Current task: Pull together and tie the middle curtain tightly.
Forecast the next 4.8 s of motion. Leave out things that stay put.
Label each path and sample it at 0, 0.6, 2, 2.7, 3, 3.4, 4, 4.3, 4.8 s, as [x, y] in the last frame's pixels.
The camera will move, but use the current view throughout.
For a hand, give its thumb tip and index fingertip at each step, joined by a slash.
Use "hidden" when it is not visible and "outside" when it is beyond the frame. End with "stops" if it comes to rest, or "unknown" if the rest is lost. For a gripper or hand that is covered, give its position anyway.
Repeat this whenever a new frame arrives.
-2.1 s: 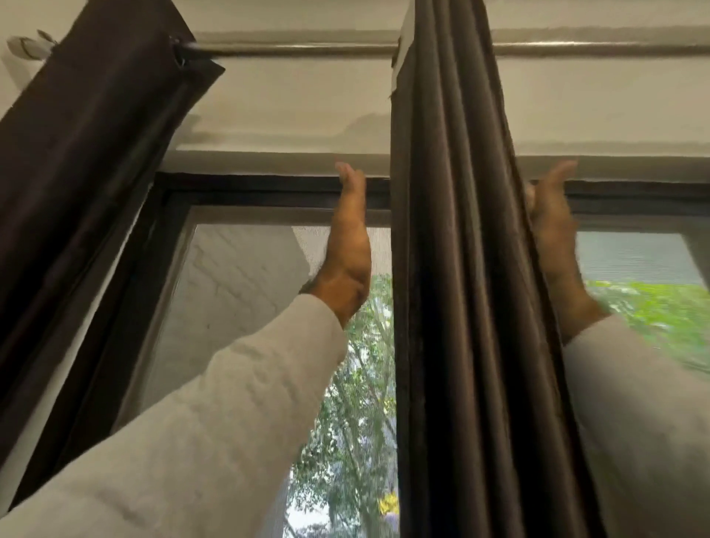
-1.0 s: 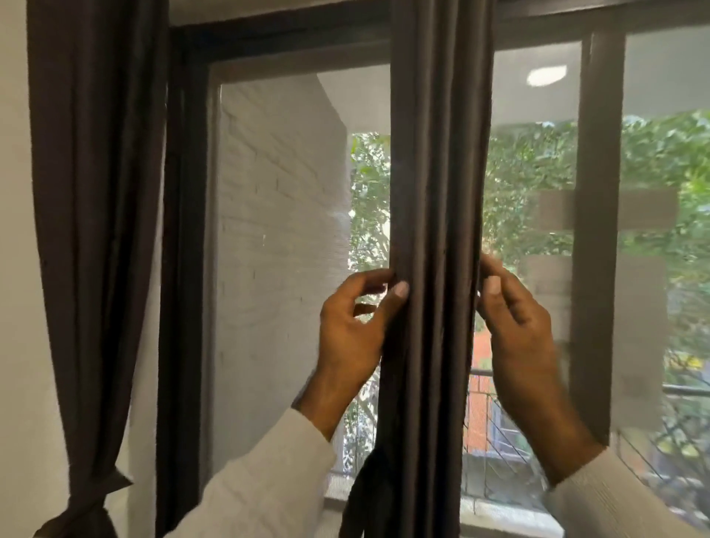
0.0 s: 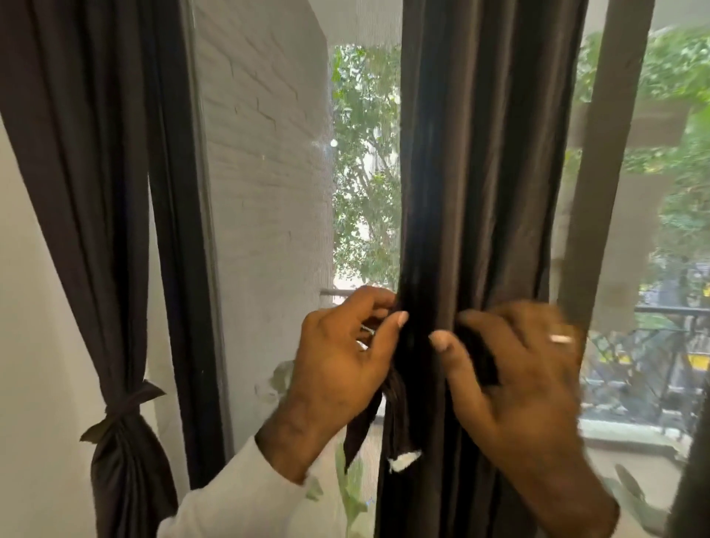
dark brown curtain: [472, 244] [467, 256] [485, 253] [472, 272] [486, 275] [473, 310] [435, 287] [435, 286] [438, 298]
brown fabric tieback with white ends: [388, 416] [397, 415] [395, 398] [401, 399] [399, 391] [405, 389] [410, 397] [406, 388] [372, 375]
left hand: [396, 312]/[396, 303] [421, 339]/[418, 330] [403, 326]/[401, 315] [439, 316]/[432, 318] [428, 325]/[418, 311] [418, 327]/[417, 320] [443, 329]/[427, 311] [421, 320]/[415, 312] [399, 323]/[382, 295]
right hand: [449, 335]/[463, 323] [439, 403]/[427, 369] [486, 338]/[544, 312] [440, 369]/[443, 334] [432, 387]/[417, 343] [529, 346]/[541, 331] [434, 393]/[423, 366] [469, 358]/[472, 336] [463, 342]/[463, 336]

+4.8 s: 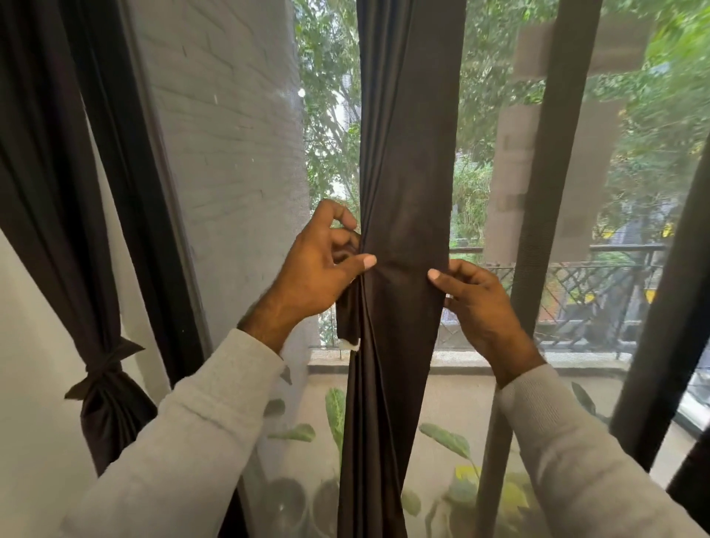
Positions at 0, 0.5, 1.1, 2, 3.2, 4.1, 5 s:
dark brown curtain: [405, 233] [402, 213] [409, 225] [396, 233] [388, 223] [389, 232] [380, 249]
brown fabric tieback with white ends: [348, 316] [375, 323] [368, 316] [367, 312] [358, 304] hidden [366, 324]
left hand: [367, 259]/[348, 232] [384, 253]/[385, 247] [381, 259]/[385, 246] [377, 255]/[377, 246] [392, 247]/[380, 243] [374, 270]/[382, 253] [376, 289]/[359, 291]
right hand: [430, 274]/[431, 270] [402, 297]/[396, 276] [434, 274]/[436, 267] [421, 285]/[422, 278] [391, 297]/[385, 271] [398, 307]/[405, 293] [396, 304]/[402, 285]

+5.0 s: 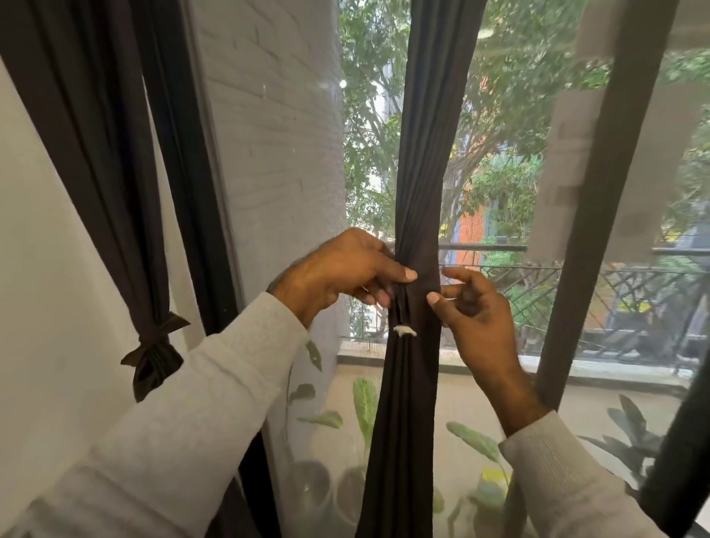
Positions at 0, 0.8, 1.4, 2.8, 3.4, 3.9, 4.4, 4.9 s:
dark brown curtain: [418, 238] [430, 223] [422, 225] [424, 189] [420, 199] [439, 201] [456, 199] [440, 203]
brown fabric tieback with white ends: [401, 313] [410, 307] [462, 328] [471, 280] [455, 256] [462, 265] [472, 273] [450, 278]
left hand: [412, 279]/[395, 279] [426, 276]/[418, 263] [414, 281]/[418, 242] [444, 242]/[444, 244] [433, 251]/[431, 253] [440, 267]/[460, 223] [454, 279]/[449, 282] [433, 277]/[427, 270]
right hand: [432, 295]/[440, 277] [447, 323]/[445, 313] [459, 303]/[455, 299] [461, 278]/[468, 266] [459, 250]/[457, 260] [463, 262]/[486, 268] [485, 242]/[489, 262] [469, 273]/[460, 255]

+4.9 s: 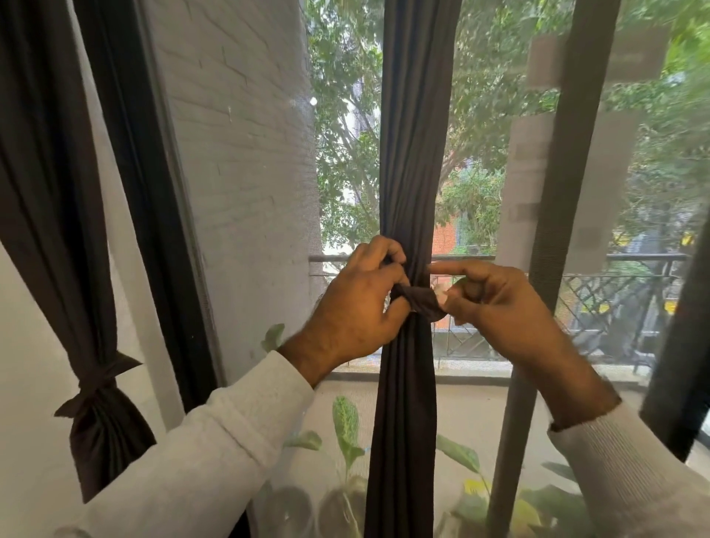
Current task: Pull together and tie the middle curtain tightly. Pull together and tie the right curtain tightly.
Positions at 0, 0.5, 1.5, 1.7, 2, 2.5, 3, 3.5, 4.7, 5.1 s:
dark brown curtain: [408, 227] [422, 233] [422, 220] [417, 222] [411, 220] [406, 229] outside stops
brown fabric tieback with white ends: [422, 300] [431, 282] [430, 267] [427, 268] [423, 269] [405, 281] [415, 278] [425, 276] hidden hidden
left hand: [405, 299]/[399, 291] [418, 289]/[417, 273] [398, 292]/[403, 290] [385, 294]/[408, 290] [384, 292]/[410, 284] [353, 305]/[385, 304] [477, 272]/[495, 251] outside outside outside
right hand: [440, 294]/[431, 276] [456, 265]/[448, 263] [467, 217]/[461, 214] [461, 225]/[456, 222] [456, 228]/[453, 226] [460, 234]/[459, 234] [481, 300]/[484, 298] outside outside outside

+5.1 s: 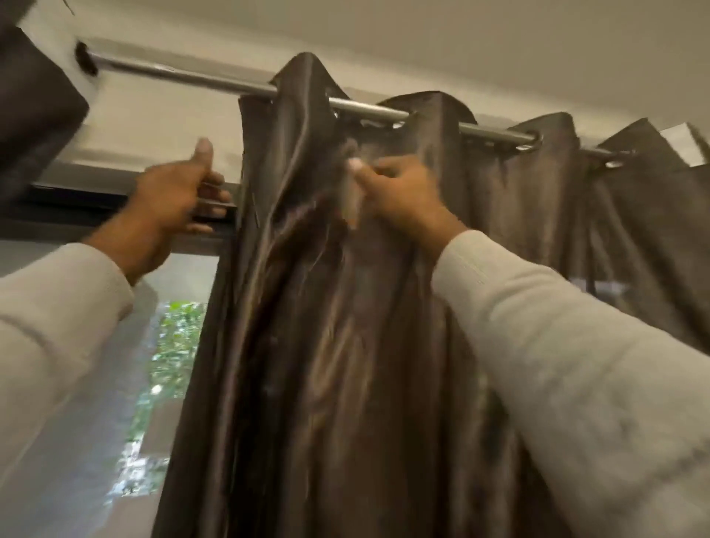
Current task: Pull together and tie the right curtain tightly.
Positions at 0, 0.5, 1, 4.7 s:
dark brown curtain: [410, 322] [427, 311] [380, 304] hidden
left hand: [204, 133]/[223, 181] [358, 165]/[323, 171] [249, 107]/[256, 136] [123, 478]/[193, 452]
right hand: [351, 164]/[356, 190] [421, 215]/[442, 211] [319, 183]/[309, 170] [290, 498]/[240, 476]

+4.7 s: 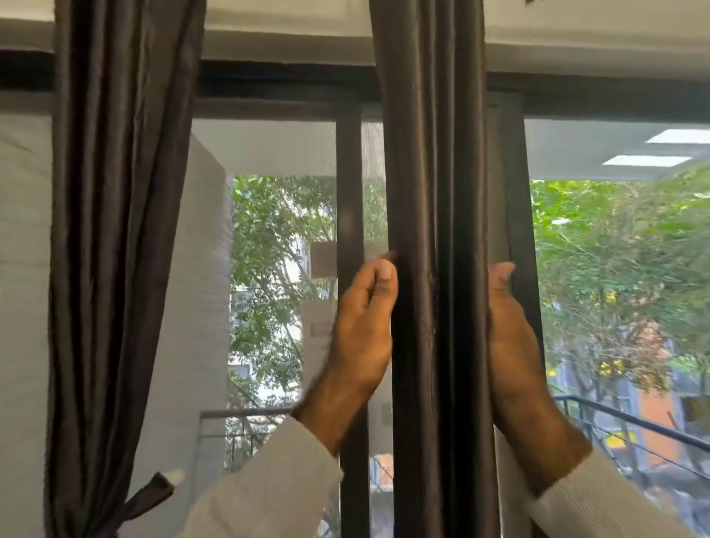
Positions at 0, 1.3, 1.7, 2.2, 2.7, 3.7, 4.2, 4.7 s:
dark brown curtain: [440, 277] [456, 331] [451, 332] [461, 339] [454, 348] [442, 365] [454, 370] [452, 378]
left hand: [389, 259]/[401, 255] [444, 394]/[409, 359] [442, 391]/[409, 374] [431, 399]/[418, 395] [406, 423]/[391, 430] [404, 450]/[393, 469] [386, 448]/[381, 451] [398, 449]/[391, 453]
right hand: [504, 264]/[447, 263] [478, 426]/[464, 396] [446, 416]/[461, 384] [461, 435]/[455, 429] [467, 478]/[459, 460] outside/[412, 515] [531, 442]/[544, 433] [448, 474]/[467, 437]

